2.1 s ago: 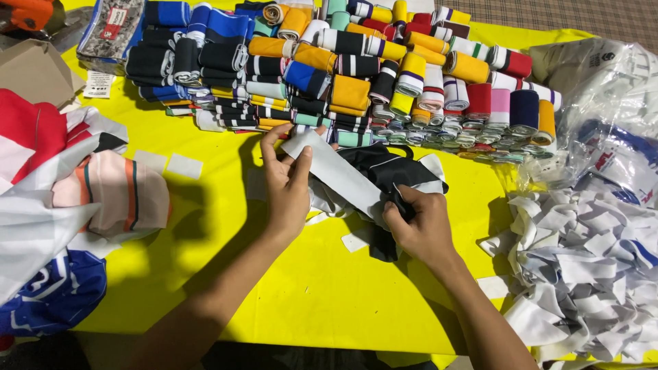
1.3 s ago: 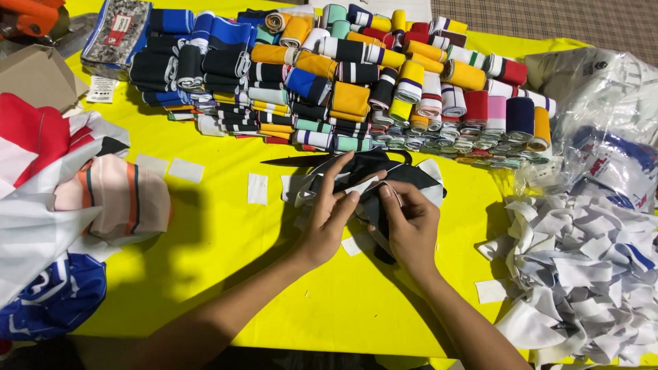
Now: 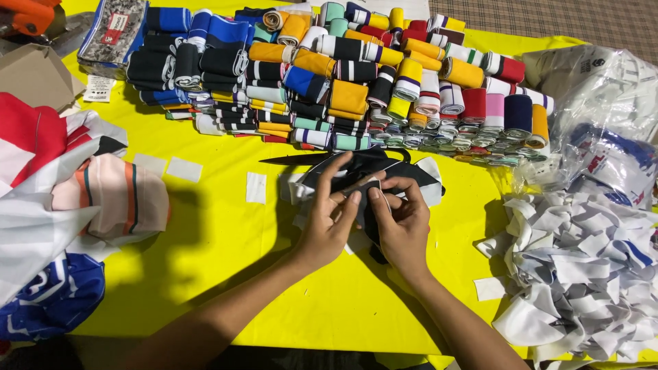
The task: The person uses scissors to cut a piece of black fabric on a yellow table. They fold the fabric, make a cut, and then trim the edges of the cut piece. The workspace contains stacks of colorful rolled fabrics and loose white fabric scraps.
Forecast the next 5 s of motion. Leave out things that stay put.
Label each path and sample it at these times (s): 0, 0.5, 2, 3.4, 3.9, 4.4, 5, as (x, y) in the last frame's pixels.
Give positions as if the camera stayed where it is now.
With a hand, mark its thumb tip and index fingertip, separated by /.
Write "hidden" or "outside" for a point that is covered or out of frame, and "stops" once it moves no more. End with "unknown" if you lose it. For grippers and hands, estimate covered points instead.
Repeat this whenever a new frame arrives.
narrow black fabric strip: (366, 197) (336, 201) (350, 217) (346, 220) (345, 220) (345, 221) (346, 226)
left hand: (356, 198)/(348, 153) (285, 141)/(267, 114) (357, 149)/(374, 136) (336, 170)/(349, 158) (334, 169)/(350, 157) (340, 176)/(348, 163) (349, 194)/(354, 169)
right hand: (369, 192)/(375, 183) (362, 255)/(367, 260) (372, 209)/(388, 193) (363, 187)/(363, 180) (362, 197)/(358, 188) (360, 194)/(359, 180) (365, 183)/(366, 177)

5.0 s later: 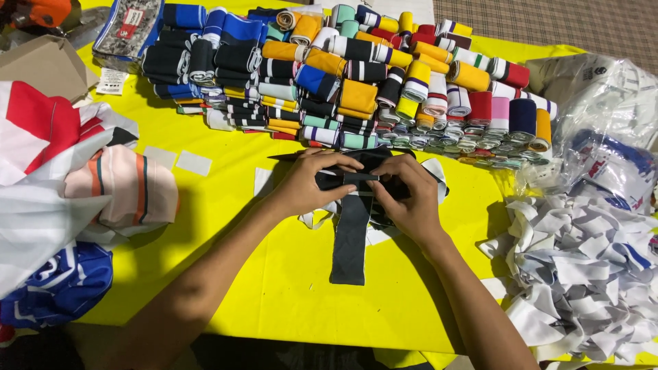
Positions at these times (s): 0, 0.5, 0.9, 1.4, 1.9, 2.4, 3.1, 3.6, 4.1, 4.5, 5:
narrow black fabric strip: (352, 221) (349, 226) (348, 232) (349, 228) (348, 219) (348, 224) (348, 207) (346, 209) (345, 215) (344, 213) (351, 204)
left hand: (355, 190)/(361, 166) (342, 194)/(358, 180) (343, 199)/(352, 187) (351, 200)/(355, 190) (349, 199)/(355, 187) (338, 208)/(348, 190) (346, 206)/(349, 185) (342, 206)/(351, 190) (338, 211)/(343, 197) (341, 215)/(345, 192) (346, 214)/(344, 199)
right hand: (371, 179)/(373, 174) (365, 200)/(365, 191) (363, 216)/(363, 205) (363, 203)/(363, 191) (361, 200)/(363, 187) (360, 215)/(358, 201) (362, 197)/(363, 188) (361, 205)/(364, 194) (355, 224)/(354, 208) (353, 217)/(355, 199) (358, 204)/(359, 195)

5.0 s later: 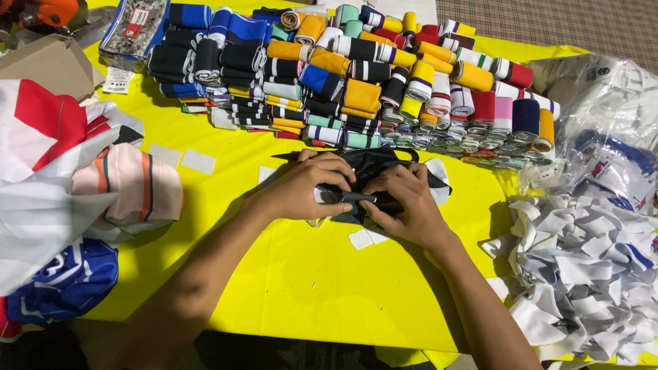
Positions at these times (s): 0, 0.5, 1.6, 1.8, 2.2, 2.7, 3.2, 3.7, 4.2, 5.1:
narrow black fabric strip: (355, 201) (364, 182) (361, 181) (362, 180) (364, 180) (365, 180) (368, 176) (367, 175) (327, 127) (150, 9)
left hand: (350, 212)/(348, 197) (353, 185)/(368, 171) (355, 187)/(366, 170) (353, 184)/(363, 171) (353, 182)/(361, 171) (355, 182)/(356, 177) (358, 180)/(357, 174) (355, 180)/(363, 164) (313, 134)/(306, 121) (149, 13)/(140, 9)
right hand: (362, 202)/(363, 193) (377, 189)/(380, 178) (370, 190)/(374, 180) (370, 188)/(374, 176) (368, 187)/(372, 174) (373, 185)/(371, 176) (375, 180)/(374, 176) (374, 177)/(373, 172) (342, 131)/(342, 117) (171, 10)/(175, 12)

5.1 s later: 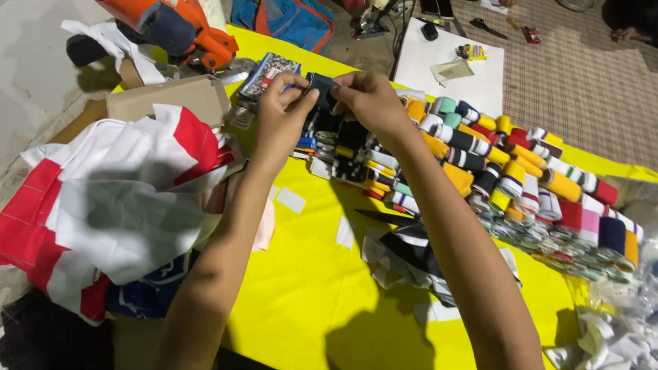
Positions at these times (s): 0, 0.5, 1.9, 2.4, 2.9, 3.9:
narrow black fabric strip: (322, 90) (325, 94) (327, 115) (352, 114) stops
black and grey fabric piece with white edges: (416, 255) (416, 255) (416, 255) (451, 255) (445, 249) (435, 249)
left hand: (317, 91)/(310, 86) (320, 93)/(315, 95) (324, 109)/(329, 102) (452, 275)/(450, 259) (434, 245)/(436, 243) (435, 279)/(438, 267)
right hand: (331, 90)/(329, 89) (329, 93)/(333, 93) (335, 110)/(340, 110) (459, 275)/(464, 268) (464, 291)/(467, 278) (458, 308)/(468, 297)

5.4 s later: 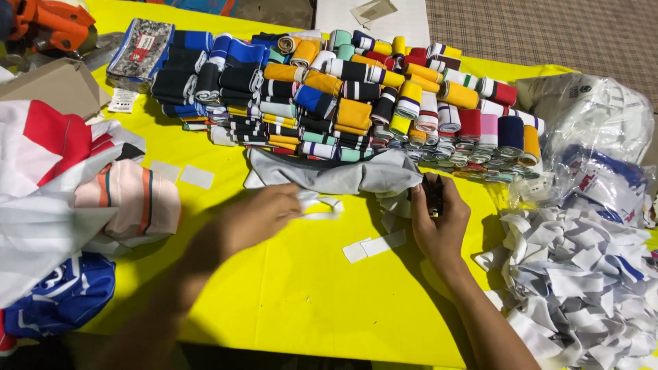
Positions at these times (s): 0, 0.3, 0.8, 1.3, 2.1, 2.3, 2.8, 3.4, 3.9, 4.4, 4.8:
black and grey fabric piece with white edges: (339, 175) (340, 176) (315, 180) (320, 178) (328, 182) (326, 181) (329, 181) (324, 180) (322, 178) stops
small thread snips: (433, 197) (437, 199) (378, 238) (404, 223) (409, 219) (413, 221) (417, 221) (408, 221) (405, 221) (392, 218) (379, 226)
white fabric trimming strip: (317, 207) (239, 212) (226, 209) stops
left hand: (292, 220)/(296, 216) (212, 205)/(215, 203) (359, 190)/(360, 196) (350, 200)/(357, 185) (363, 215)/(364, 214) (330, 190)/(337, 194) (338, 194)/(342, 189) (347, 204)/(352, 205) (356, 211)/(360, 203) (341, 202)/(346, 172) (340, 195)/(340, 167)
right hand: (421, 187)/(424, 181) (427, 186)/(428, 177) (360, 243)/(360, 218) (373, 213)/(382, 206) (380, 206)/(395, 199) (378, 211)/(396, 203) (392, 207)/(398, 201) (380, 214)/(389, 206) (377, 215)/(381, 203) (376, 216)/(369, 206) (360, 224)/(354, 209)

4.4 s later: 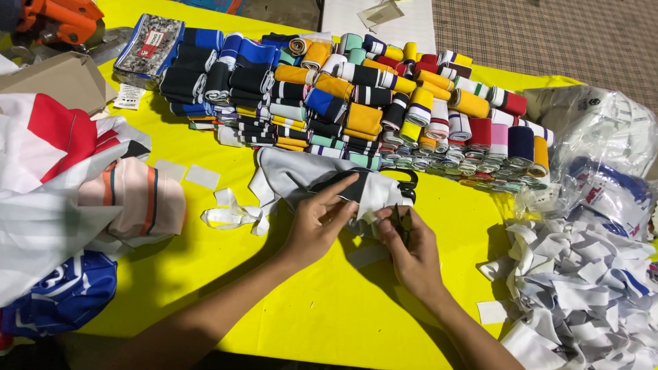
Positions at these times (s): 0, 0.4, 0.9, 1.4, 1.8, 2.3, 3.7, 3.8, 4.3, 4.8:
black and grey fabric piece with white edges: (331, 183) (331, 181) (332, 186) (337, 208) (336, 202) (336, 201) (325, 196) stops
small thread snips: (401, 226) (389, 234) (419, 215) (385, 264) (408, 225) (406, 221) (377, 228) (377, 229) (389, 233) (388, 234)
left hand: (350, 208)/(356, 178) (350, 201)/(350, 173) (364, 226)/(379, 196) (357, 228)/(388, 233) (352, 243)/(356, 236) (337, 232)/(361, 219) (356, 237)/(369, 205) (354, 238)/(369, 205) (352, 245)/(373, 217) (354, 246)/(375, 220)
right hand: (385, 224)/(378, 213) (369, 232)/(363, 216) (392, 208)/(395, 223) (383, 279)/(371, 278) (387, 229)/(388, 234) (375, 230)/(375, 231) (392, 227)/(374, 243) (386, 229)/(373, 246) (378, 234)/(364, 231) (373, 236)/(361, 230)

